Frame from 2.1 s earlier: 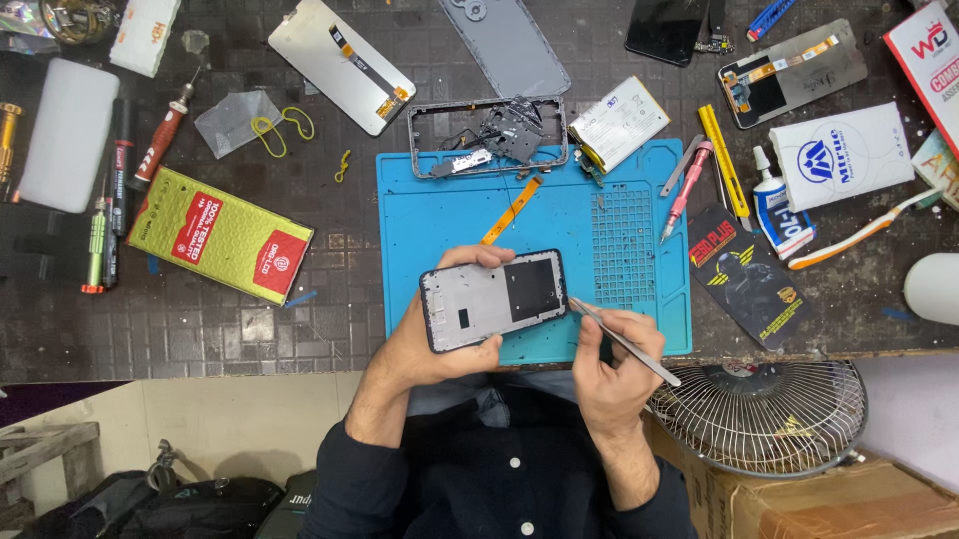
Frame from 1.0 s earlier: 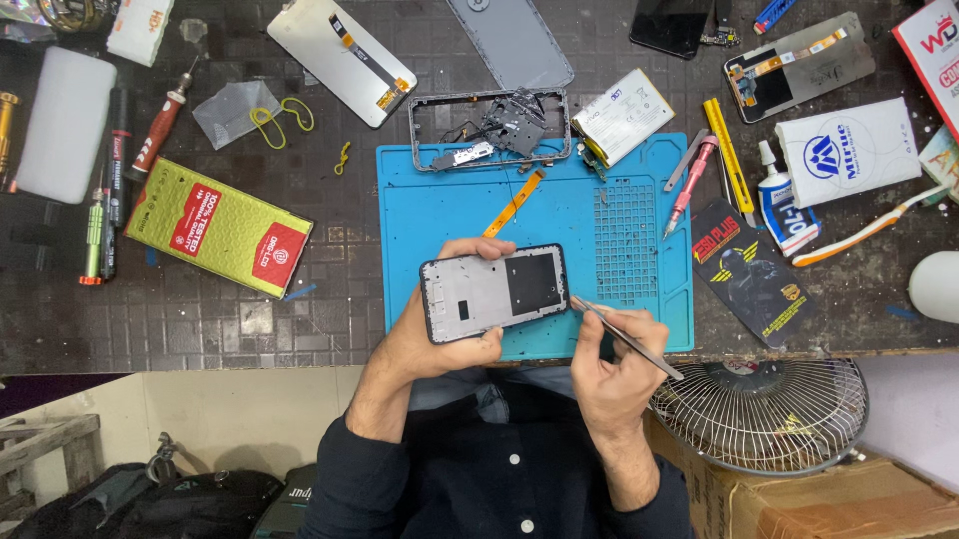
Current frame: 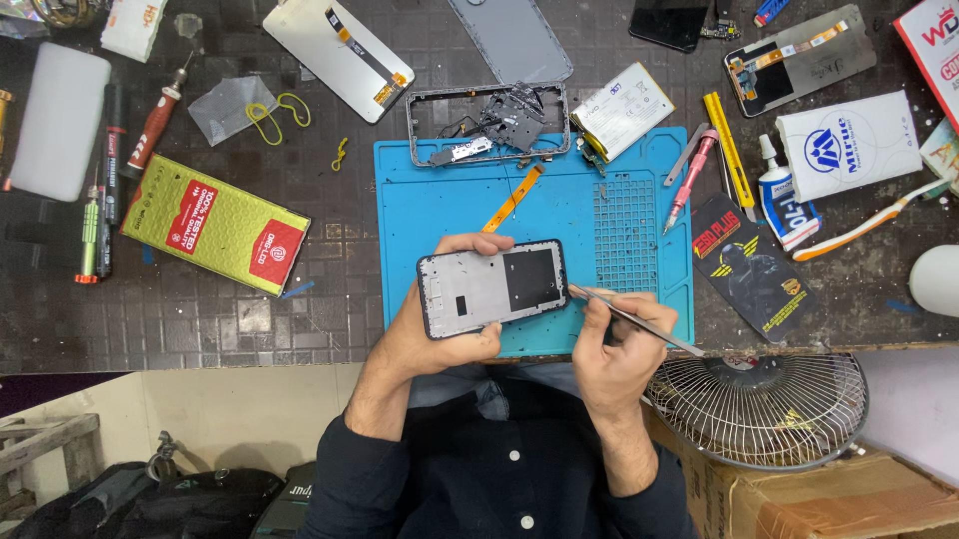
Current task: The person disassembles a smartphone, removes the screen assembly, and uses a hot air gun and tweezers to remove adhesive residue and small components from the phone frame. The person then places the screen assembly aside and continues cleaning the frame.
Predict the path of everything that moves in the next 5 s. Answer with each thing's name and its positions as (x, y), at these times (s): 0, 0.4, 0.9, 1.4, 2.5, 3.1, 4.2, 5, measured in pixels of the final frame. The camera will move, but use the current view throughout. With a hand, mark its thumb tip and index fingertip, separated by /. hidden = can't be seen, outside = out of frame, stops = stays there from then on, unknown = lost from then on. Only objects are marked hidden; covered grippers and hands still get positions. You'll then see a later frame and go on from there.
metal tweezers: (637, 322) (642, 338) (643, 336) (643, 334) (636, 317) (638, 319) (599, 340) (592, 323)
left hand: (490, 333)/(493, 254) (489, 338)/(496, 260) (487, 338)/(497, 262) (487, 338)/(496, 266) (489, 341)/(497, 269) (491, 338)/(495, 267) (476, 325)/(484, 251) (465, 334)/(472, 250)
right hand: (593, 300)/(621, 303) (592, 318)/(621, 315) (592, 321)/(618, 319) (597, 321)/(620, 318) (592, 310)/(603, 305) (598, 308)/(614, 303) (569, 332)/(568, 313) (569, 338)/(567, 341)

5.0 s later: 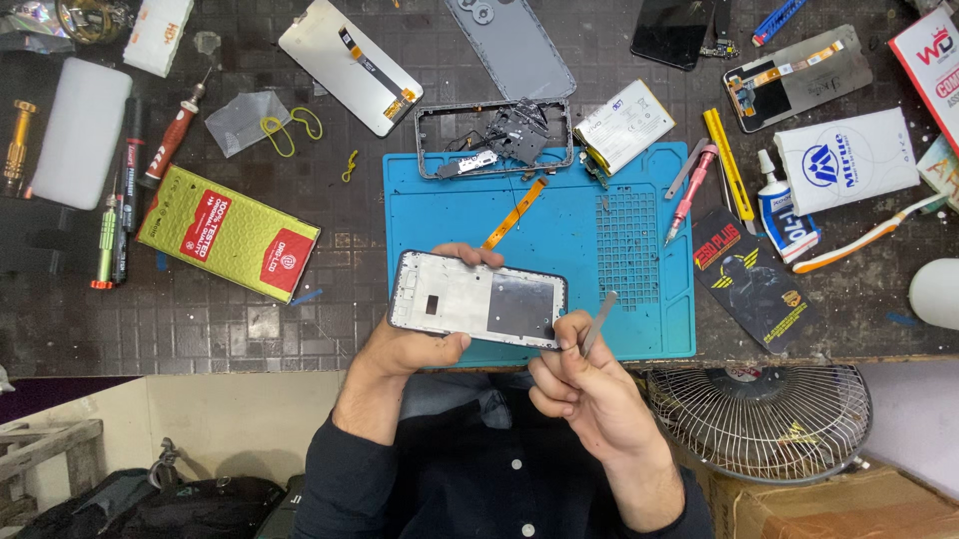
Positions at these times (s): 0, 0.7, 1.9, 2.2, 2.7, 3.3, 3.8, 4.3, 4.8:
phone mid-frame with silver plate: (478, 301) (482, 306) (467, 314) (471, 321) (487, 345) (493, 356) (495, 354) (488, 347) (447, 347)
metal tweezers: (593, 329) (689, 314) (669, 323) (662, 323) (581, 278) (572, 290) (574, 285) (616, 270) (702, 294)
left hand: (469, 339)/(477, 257) (465, 344)/(485, 268) (454, 284)/(501, 274) (459, 293)/(504, 280) (488, 332)/(521, 322) (500, 340)/(519, 336) (498, 338)/(515, 335) (482, 334)/(519, 326) (437, 309)/(502, 288)
right hand: (571, 344)/(569, 347) (662, 322)/(653, 341) (650, 331)/(643, 315) (643, 325)/(645, 309) (571, 286)/(570, 271) (561, 299)/(568, 287) (566, 295)/(571, 281) (605, 287)/(604, 274) (684, 311)/(677, 297)

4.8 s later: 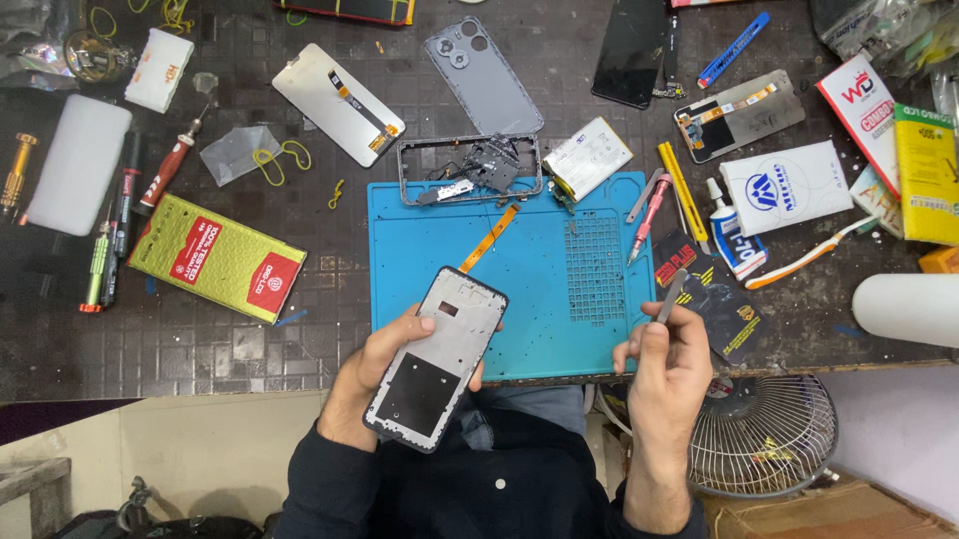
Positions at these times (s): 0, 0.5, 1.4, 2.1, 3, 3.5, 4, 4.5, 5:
phone mid-frame with silver plate: (436, 359) (432, 355) (467, 327) (497, 338) (515, 317) stops
metal tweezers: (667, 304) (730, 272) stops
dark grey screen assembly with orange flex cable: (739, 115) (739, 115) (739, 115) (739, 115) (739, 115) (729, 122) (742, 125) (837, 170) (528, 350)
left hand: (427, 322)/(487, 305) (403, 293)/(488, 310) (427, 356)/(453, 274) (465, 388)/(429, 294) (469, 377)/(430, 319) (469, 375)/(430, 314) (474, 376)/(434, 297) (437, 351)/(386, 289) (483, 386)/(482, 358)
right hand: (653, 321)/(646, 309) (732, 309)/(752, 275) (534, 405)/(592, 353) (557, 374)/(569, 373) (665, 275)/(674, 251) (723, 169)/(705, 91) (743, 132)/(740, 88) (818, 196)/(901, 150) (556, 364)/(568, 312)

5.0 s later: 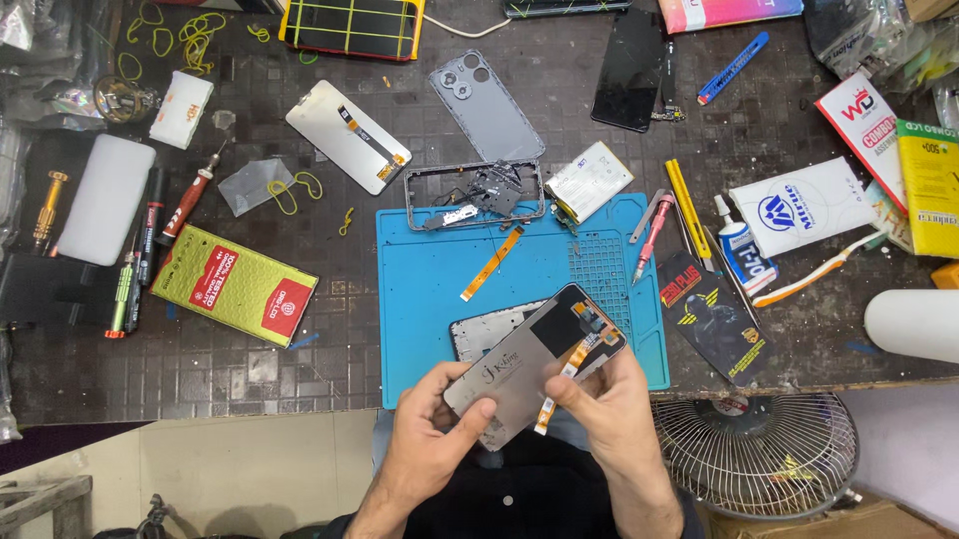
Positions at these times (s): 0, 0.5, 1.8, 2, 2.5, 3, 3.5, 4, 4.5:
phone mid-frame with silver plate: (502, 329) (502, 329) (502, 329) (502, 329) (502, 329) (534, 332) (548, 326) (501, 309) (496, 303)
dark grey screen assembly with orange flex cable: (533, 367) (506, 401) (515, 405) (518, 404) (548, 453) (667, 386) (683, 368) (615, 369) (576, 372)
left hand: (490, 403)/(489, 375) (461, 406)/(473, 383) (462, 442)/(480, 409) (462, 442)/(479, 408) (509, 479)/(526, 452) (545, 367)/(534, 297) (556, 344)/(536, 306) (499, 288)/(533, 282) (478, 287)/(529, 275)
right hand: (561, 380)/(574, 329) (585, 386)/(590, 357) (635, 342)/(632, 336) (669, 320)/(690, 278) (608, 475)/(532, 435) (706, 433)/(618, 375) (662, 429)/(681, 343) (571, 426)/(637, 352) (547, 432)/(602, 354)

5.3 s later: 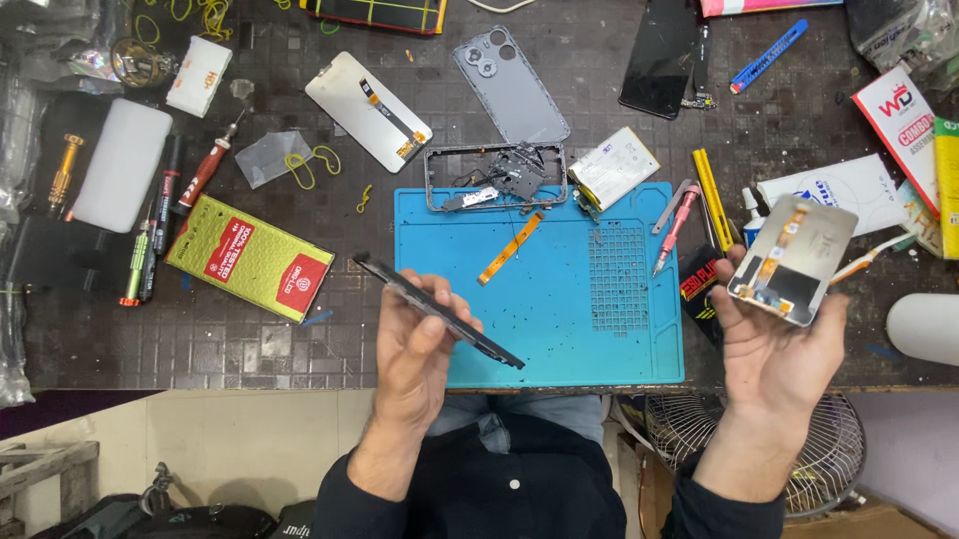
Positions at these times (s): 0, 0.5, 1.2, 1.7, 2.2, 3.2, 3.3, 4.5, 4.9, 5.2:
phone mid-frame with silver plate: (439, 310) (499, 300) (561, 344) (578, 327) (540, 327) (511, 284) (510, 281) (556, 350) (530, 326) (518, 319)
dark grey screen assembly with orange flex cable: (793, 259) (787, 218) stops
left hand: (437, 317)/(423, 275) (481, 313)/(481, 281) (547, 414)/(564, 367) (528, 398)/(551, 362) (436, 344)/(471, 334) (425, 340)/(445, 356) (422, 339)/(443, 354) stops
right hand: (846, 293)/(778, 250) (680, 342)/(742, 312) (563, 397)/(603, 321) (582, 400)/(584, 330) (589, 364)/(608, 302) (550, 329)/(569, 276) (550, 328)/(569, 283) (638, 350)/(616, 340) (622, 345)/(610, 328) (661, 366)/(666, 343)

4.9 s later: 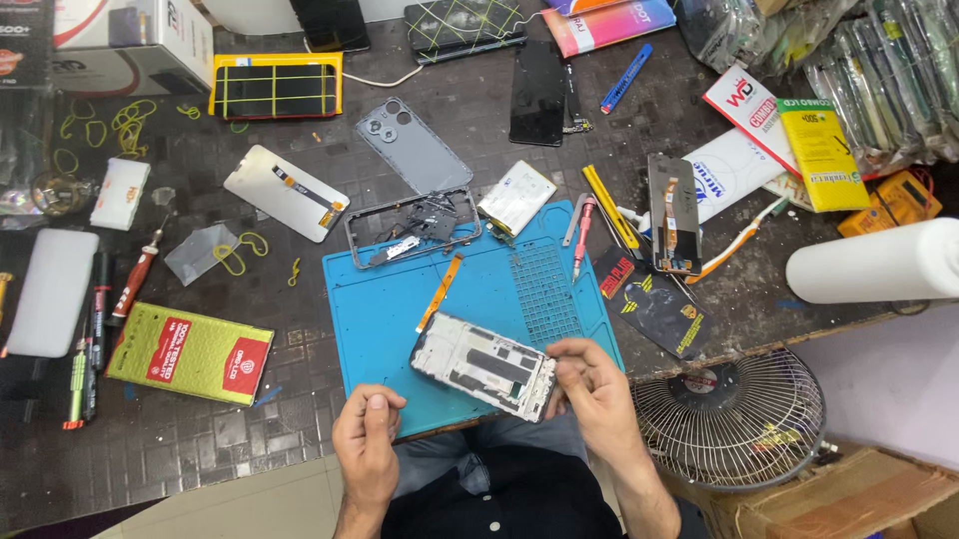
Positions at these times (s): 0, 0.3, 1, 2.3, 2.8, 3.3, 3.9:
dark grey screen assembly with orange flex cable: (673, 214) (673, 214) (673, 214) (673, 214) (673, 214) (673, 214) (678, 241)
blue rotary glue remover tool: hidden outside outside (690, 457) (476, 460) (427, 441) (405, 457)
yellow utility knife: (610, 207) (610, 207) (610, 207) (610, 207) (610, 207) (610, 207) (591, 189)
left hand: (378, 397)/(399, 406) (374, 402)/(395, 411) (381, 390)/(396, 399) (460, 407)/(428, 346) (464, 414)/(478, 399) (457, 425)/(462, 402) (433, 429)/(446, 399)
right hand: (559, 360)/(548, 348) (591, 370)/(589, 348) outside (677, 465)/(727, 444) (499, 483)/(508, 422) (507, 415)/(507, 366) (585, 192)/(599, 184)

